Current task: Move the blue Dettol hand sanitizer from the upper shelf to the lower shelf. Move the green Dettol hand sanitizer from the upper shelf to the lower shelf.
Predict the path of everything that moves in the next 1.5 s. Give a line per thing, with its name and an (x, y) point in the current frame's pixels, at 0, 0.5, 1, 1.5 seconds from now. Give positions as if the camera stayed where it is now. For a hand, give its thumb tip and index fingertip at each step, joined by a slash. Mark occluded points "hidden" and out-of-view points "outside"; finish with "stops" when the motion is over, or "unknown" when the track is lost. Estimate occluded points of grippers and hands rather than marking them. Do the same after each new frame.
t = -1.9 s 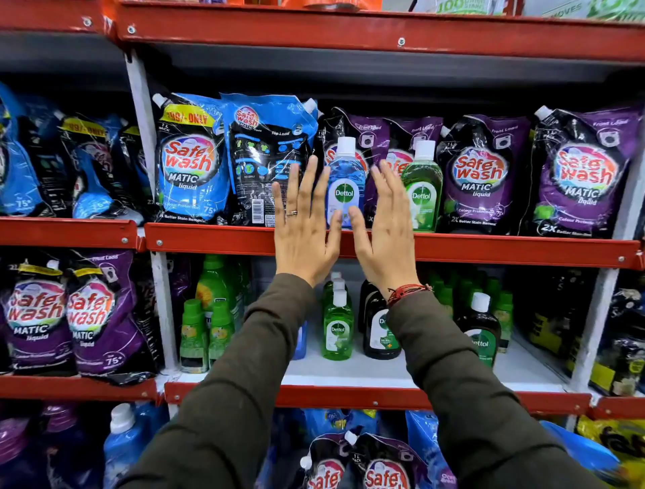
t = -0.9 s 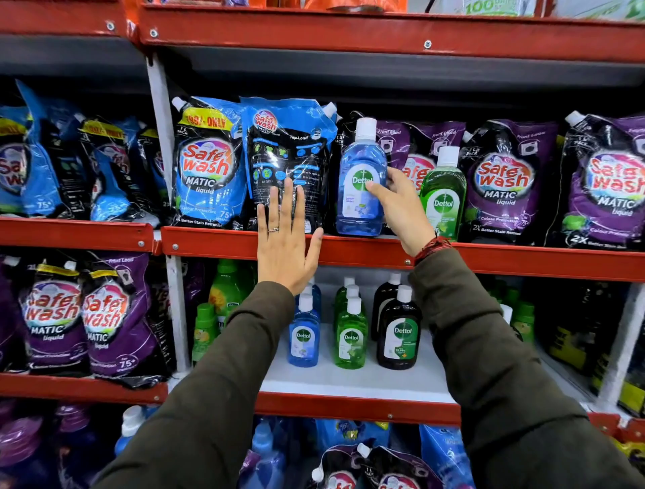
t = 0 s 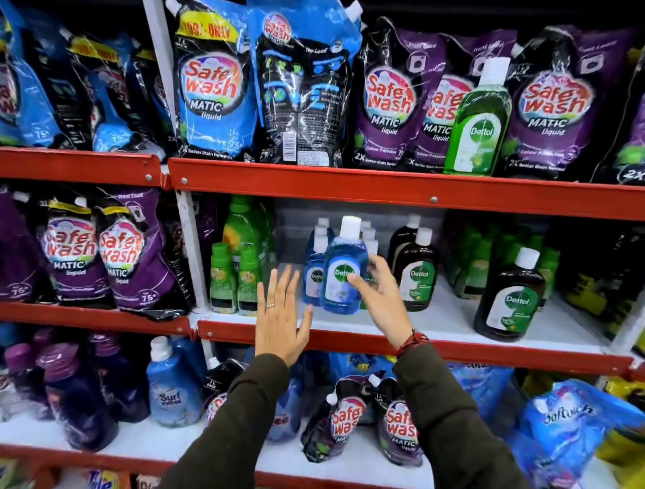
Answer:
blue Dettol bottle: (344, 269) (320, 289) (319, 290) (323, 278)
left hand: (309, 305)/(295, 273) (310, 318)/(286, 296) (311, 318)/(286, 293) (352, 288)/(327, 255)
right hand: (348, 275)/(356, 255) (327, 293)/(334, 277) (326, 297)/(335, 281) (389, 268)/(389, 257)

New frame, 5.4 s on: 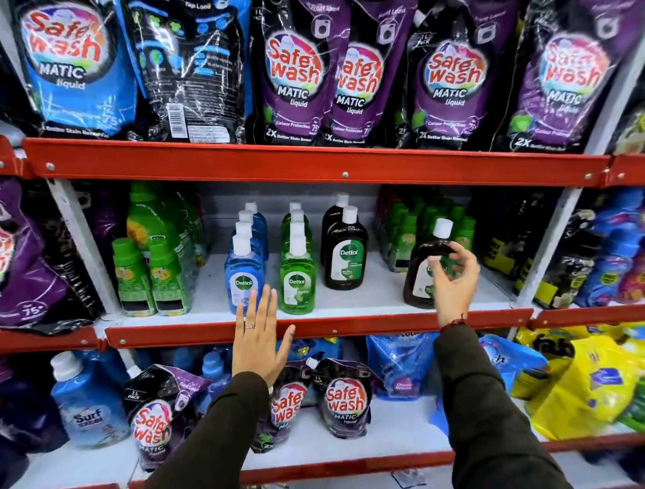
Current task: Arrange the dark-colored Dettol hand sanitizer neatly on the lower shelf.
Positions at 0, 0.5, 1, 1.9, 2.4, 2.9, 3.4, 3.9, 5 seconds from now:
dark brown Dettol bottle: (430, 268) (432, 268) (373, 263) (355, 268) stops
left hand: (290, 326)/(270, 292) (289, 325)/(269, 292) (288, 325)/(270, 292) (362, 293)/(329, 267) (355, 270)/(330, 263) (314, 289)/(296, 266) (286, 274)/(281, 260) (286, 280)/(276, 264) (222, 278)/(217, 269)
right hand: (432, 259)/(447, 245) (430, 274)/(444, 261) (372, 272)/(383, 253) (375, 267)/(381, 257) (375, 276)/(370, 265) (352, 280)/(345, 264) (307, 278)/(305, 264) (309, 285)/(316, 268) (253, 294)/(258, 282)

